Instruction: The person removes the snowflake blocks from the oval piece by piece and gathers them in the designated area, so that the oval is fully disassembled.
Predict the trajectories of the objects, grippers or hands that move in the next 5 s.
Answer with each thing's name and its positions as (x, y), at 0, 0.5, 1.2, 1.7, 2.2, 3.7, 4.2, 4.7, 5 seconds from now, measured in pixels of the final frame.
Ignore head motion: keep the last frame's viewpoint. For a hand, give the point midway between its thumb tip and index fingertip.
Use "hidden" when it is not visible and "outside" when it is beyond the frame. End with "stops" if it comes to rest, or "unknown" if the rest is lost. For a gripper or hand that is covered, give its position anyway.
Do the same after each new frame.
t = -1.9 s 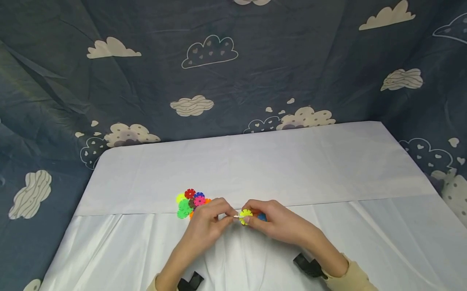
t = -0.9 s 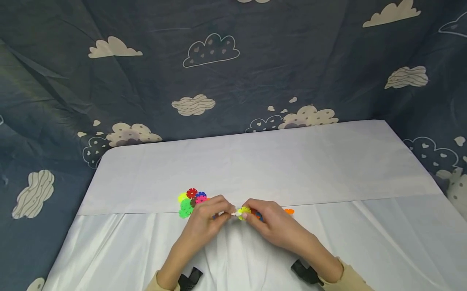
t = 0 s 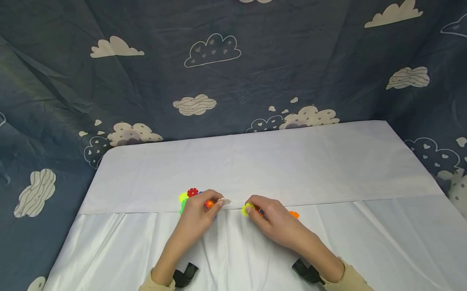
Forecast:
white snowflake block: (224, 201) (208, 197) stops
yellow snowflake block: (247, 209) (248, 208) (246, 209) (241, 213) (239, 212) (238, 213) (237, 213) (224, 205) (219, 208)
orange snowflake block: (257, 209) hidden hidden (250, 218) hidden (247, 214) (246, 214) (251, 207) (251, 206)
left hand: (232, 202) (214, 197) (214, 197) (248, 216) (249, 217) (245, 216) (242, 216) (230, 207) (225, 206)

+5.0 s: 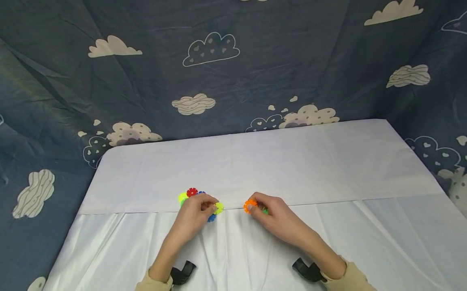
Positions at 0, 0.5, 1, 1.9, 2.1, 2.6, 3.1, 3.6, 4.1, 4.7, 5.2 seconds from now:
orange snowflake block: (250, 206) (247, 209) (241, 214) (234, 215) (234, 215) (234, 215) (228, 208) (218, 211) (222, 215) stops
blue snowflake block: hidden hidden (249, 220) (244, 217) (244, 217) (244, 217) (244, 211) (244, 205) (242, 207) (237, 213) (238, 218)
green snowflake block: (266, 212) (260, 221) (257, 225) (254, 219) (255, 220) (256, 220) (259, 215) (262, 210) (252, 208) (249, 214) (245, 220)
left hand: (224, 205) (224, 203) (244, 213) (241, 213) (241, 213) (241, 212) (235, 206) (224, 207) (236, 205) (247, 216) (244, 218)
right hand: (255, 208) (255, 209) (250, 213) (247, 216) (246, 217) (247, 216) (247, 212) (249, 206) (249, 211) (247, 217) (251, 225)

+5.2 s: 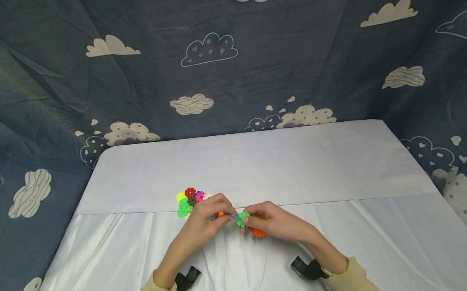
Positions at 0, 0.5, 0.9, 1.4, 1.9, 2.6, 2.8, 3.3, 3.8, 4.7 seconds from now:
blue snowflake block: (236, 217) (234, 216) (233, 214) (230, 212) (219, 201) stops
green snowflake block: (243, 219) (243, 218) (242, 218) (242, 216) (245, 208) (240, 208) (238, 211) (235, 216) (234, 215) (233, 211)
orange snowflake block: (259, 233) (258, 231) (257, 231) (257, 231) (259, 223) (256, 224) (255, 226) (254, 230) (257, 228) hidden
left hand: (242, 217) (241, 217) (240, 216) (238, 213) (224, 201) (221, 199) (235, 206) (245, 219) (244, 218) (242, 214)
right hand: (248, 225) (251, 224) (250, 222) (249, 222) (251, 211) (249, 212) (247, 214) (245, 218) (248, 224) (249, 219)

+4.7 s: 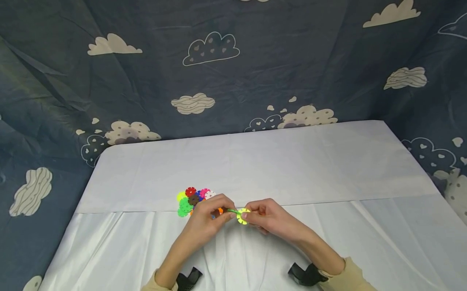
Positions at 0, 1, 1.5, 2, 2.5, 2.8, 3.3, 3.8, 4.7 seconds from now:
green snowflake block: (233, 211) (234, 209) (233, 210) (234, 212) (234, 209) (223, 209) (226, 214) (226, 214) hidden
yellow snowflake block: (244, 216) (244, 213) (243, 214) (245, 216) (247, 213) (250, 203) (246, 208) (241, 212) (236, 212)
left hand: (243, 214) (244, 211) (244, 214) (246, 215) (242, 212) (230, 209) (238, 206) (248, 215) (241, 211)
right hand: (250, 219) (251, 217) (247, 217) (246, 214) (248, 209) (253, 200) (251, 206) (247, 212) (247, 211)

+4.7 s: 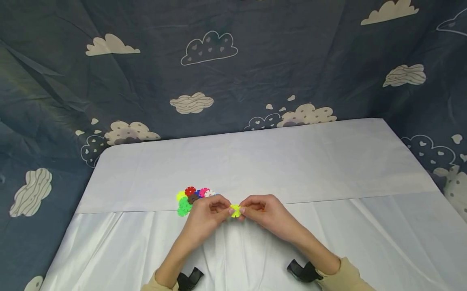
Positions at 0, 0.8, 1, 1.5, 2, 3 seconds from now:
yellow snowflake block: (235, 211) (230, 221) stops
orange snowflake block: hidden (268, 210) (269, 206) (248, 204) (242, 212) (235, 206)
right hand: (246, 210) (263, 194) (264, 191) (242, 185) (240, 190) (243, 205)

